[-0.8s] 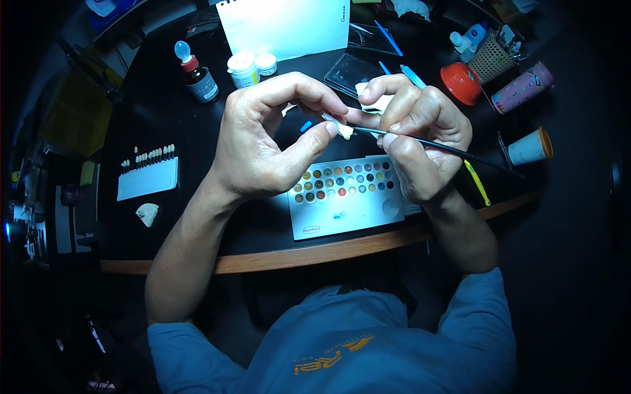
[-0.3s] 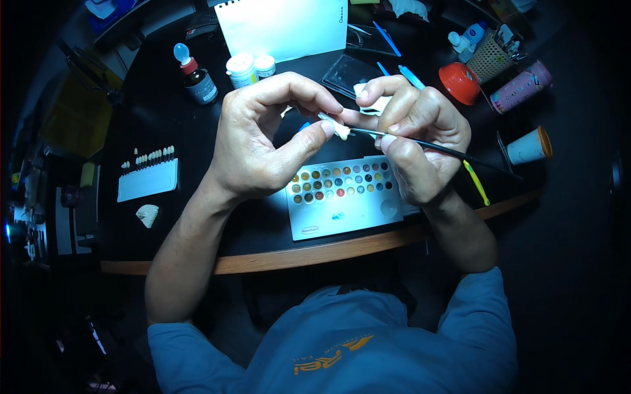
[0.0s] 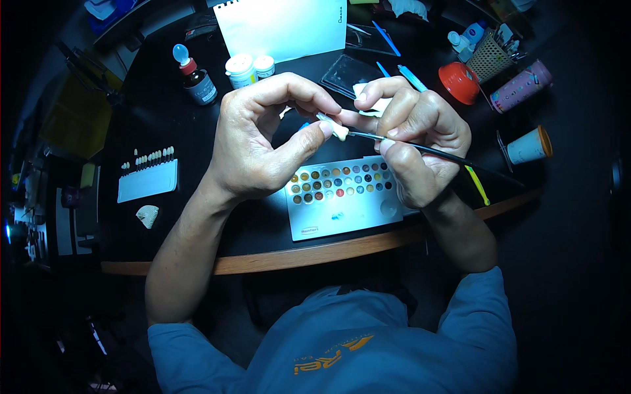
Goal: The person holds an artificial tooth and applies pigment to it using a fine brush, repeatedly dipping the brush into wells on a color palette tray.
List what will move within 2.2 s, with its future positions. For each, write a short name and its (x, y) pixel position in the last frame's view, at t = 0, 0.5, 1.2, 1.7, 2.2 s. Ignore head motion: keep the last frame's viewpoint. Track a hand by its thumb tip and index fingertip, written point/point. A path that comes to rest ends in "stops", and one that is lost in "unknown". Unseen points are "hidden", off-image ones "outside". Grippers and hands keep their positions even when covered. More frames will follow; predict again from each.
small white artificial tooth: (340, 131) (340, 131) (336, 133) (287, 82) (271, 60)
fine black-handled brush: (437, 153) (435, 154) (431, 161) (399, 117) (357, 136)
left hand: (325, 131)/(333, 112) (324, 130)/(333, 112) (321, 132)/(330, 114) (276, 88)/(276, 82) (266, 64)/(265, 57)
right hand: (387, 136)/(396, 140) (383, 142)/(395, 141) (377, 152)/(391, 149) (352, 88)/(349, 89) (341, 123)/(339, 122)

